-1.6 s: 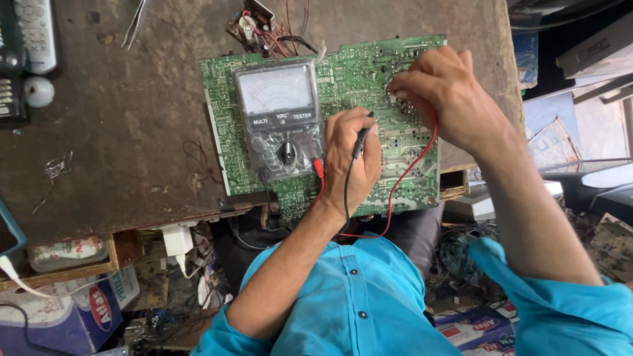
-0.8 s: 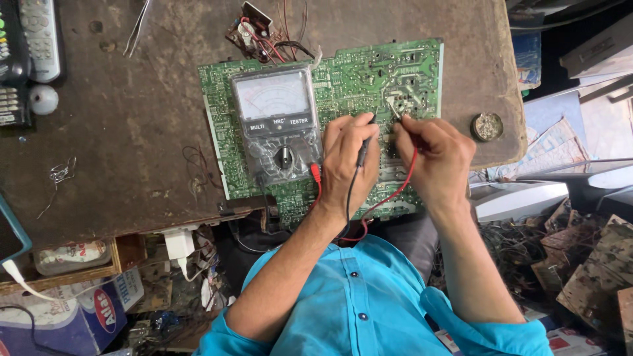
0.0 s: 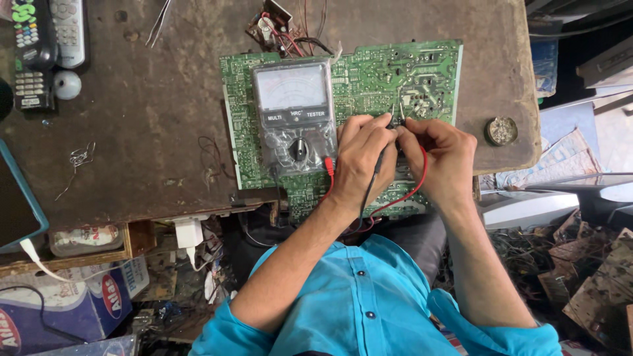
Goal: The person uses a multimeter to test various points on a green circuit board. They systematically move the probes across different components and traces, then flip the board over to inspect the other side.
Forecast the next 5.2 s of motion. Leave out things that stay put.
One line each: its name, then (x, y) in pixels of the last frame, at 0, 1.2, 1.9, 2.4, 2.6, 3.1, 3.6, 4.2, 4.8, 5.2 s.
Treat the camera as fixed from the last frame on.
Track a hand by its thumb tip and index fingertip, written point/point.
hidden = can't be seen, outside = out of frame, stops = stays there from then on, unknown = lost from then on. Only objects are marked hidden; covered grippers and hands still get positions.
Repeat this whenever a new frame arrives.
black multimeter probe: (382, 154) (385, 144) (386, 138) (384, 141) (382, 141) (385, 143) (385, 141) (383, 140) (384, 147) (385, 148)
red-lead multimeter probe: (411, 133) (432, 112) (428, 108) (436, 111) (435, 119) (414, 133) (415, 132) (423, 118) (413, 94) (407, 103)
left hand: (390, 141)/(391, 136) (393, 136)/(391, 118) (394, 134)/(389, 117) (392, 133)/(389, 113) (388, 132)/(387, 114) (392, 135)/(389, 115) (393, 134)/(390, 115) (390, 131)/(389, 112) (388, 142)/(388, 125) (389, 143)/(390, 126)
right hand: (403, 130)/(408, 124) (420, 110)/(419, 98) (416, 110)/(412, 98) (424, 110)/(423, 98) (428, 117)/(430, 106) (403, 126)/(409, 117) (403, 125)/(405, 120) (412, 117)/(417, 104) (405, 83)/(401, 70) (400, 100)/(398, 89)

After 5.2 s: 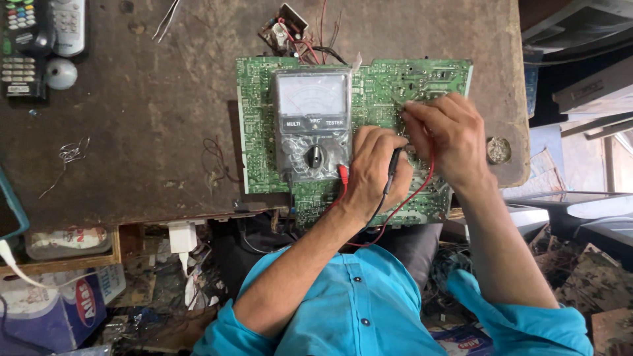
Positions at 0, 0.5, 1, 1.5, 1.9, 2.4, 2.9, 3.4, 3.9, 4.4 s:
black multimeter probe: (395, 162) (394, 163) (393, 165) (389, 165) (382, 161) (381, 160) (407, 96) (420, 88) (422, 81) (420, 82)
red-lead multimeter probe: (417, 120) (433, 122) (449, 119) (465, 160) (456, 195) (457, 166) (460, 138) (452, 141) (450, 141) (443, 139)
left hand: (398, 157)/(401, 141) (398, 157)/(402, 143) (397, 158)/(402, 144) (396, 155)/(400, 144) (391, 152)/(394, 142) (389, 150)/(392, 139) (438, 108)/(424, 97) (446, 104)/(428, 95) (445, 99)/(424, 90) (441, 98)/(420, 92)
right hand: (410, 116)/(410, 106) (419, 118)/(422, 108) (436, 115)/(441, 114) (463, 156)/(468, 150) (448, 191)/(460, 182) (446, 159)/(451, 152) (456, 136)/(468, 127) (446, 137)/(455, 130) (444, 137)/(452, 130) (438, 134)/(444, 129)

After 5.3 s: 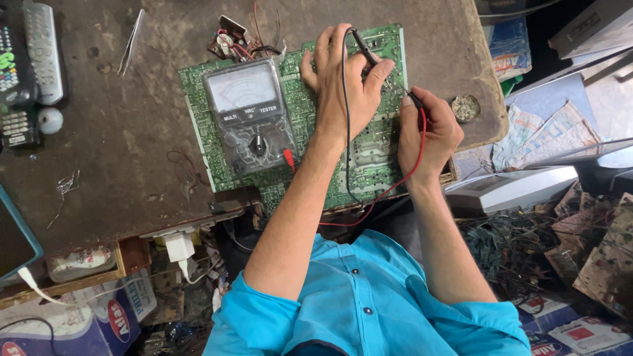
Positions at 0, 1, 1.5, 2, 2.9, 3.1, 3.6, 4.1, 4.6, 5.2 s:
red-lead multimeter probe: (415, 101) (414, 99) (423, 108) (423, 110) (414, 120) (414, 120) (412, 119) (415, 116) (409, 116) (408, 114)
right hand: (409, 100)/(415, 91) (406, 94)/(411, 89) (417, 103)/(421, 98) (415, 104)/(419, 99) (407, 108)/(409, 104) stops

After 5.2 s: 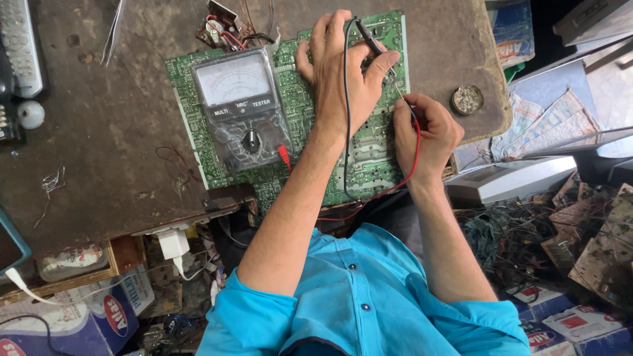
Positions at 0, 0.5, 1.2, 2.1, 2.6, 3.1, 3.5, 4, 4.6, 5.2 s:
black multimeter probe: (371, 42) (370, 42) (356, 36) (371, 40) (368, 42) (370, 42) (372, 43) (365, 37) stops
left hand: (397, 56)/(379, 55) (397, 56)/(378, 56) (388, 45)/(371, 49) (395, 54)/(374, 58) (396, 56)/(374, 57) (396, 61)/(375, 61) (397, 61)/(377, 60) (396, 53)/(375, 56) stops

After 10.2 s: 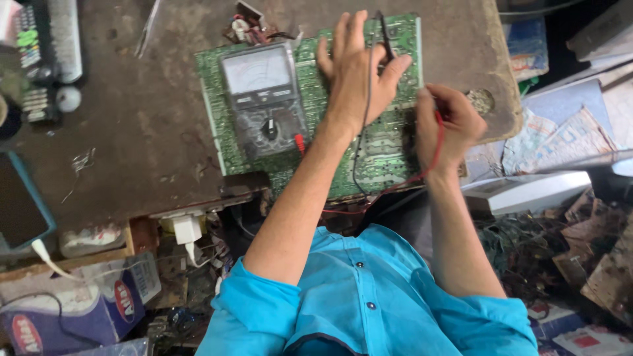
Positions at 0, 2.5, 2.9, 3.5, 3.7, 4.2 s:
black multimeter probe: (386, 42) (418, 234) (414, 246) (355, 260) (229, 229) (202, 172)
red-lead multimeter probe: (434, 106) (419, 242) (424, 244) (372, 245) (395, 223) (408, 155)
right hand: (426, 91)/(430, 86) (415, 236)/(411, 238) (418, 241)/(417, 240) (357, 264)/(365, 245) (397, 225)/(391, 208) (396, 154)/(395, 141)

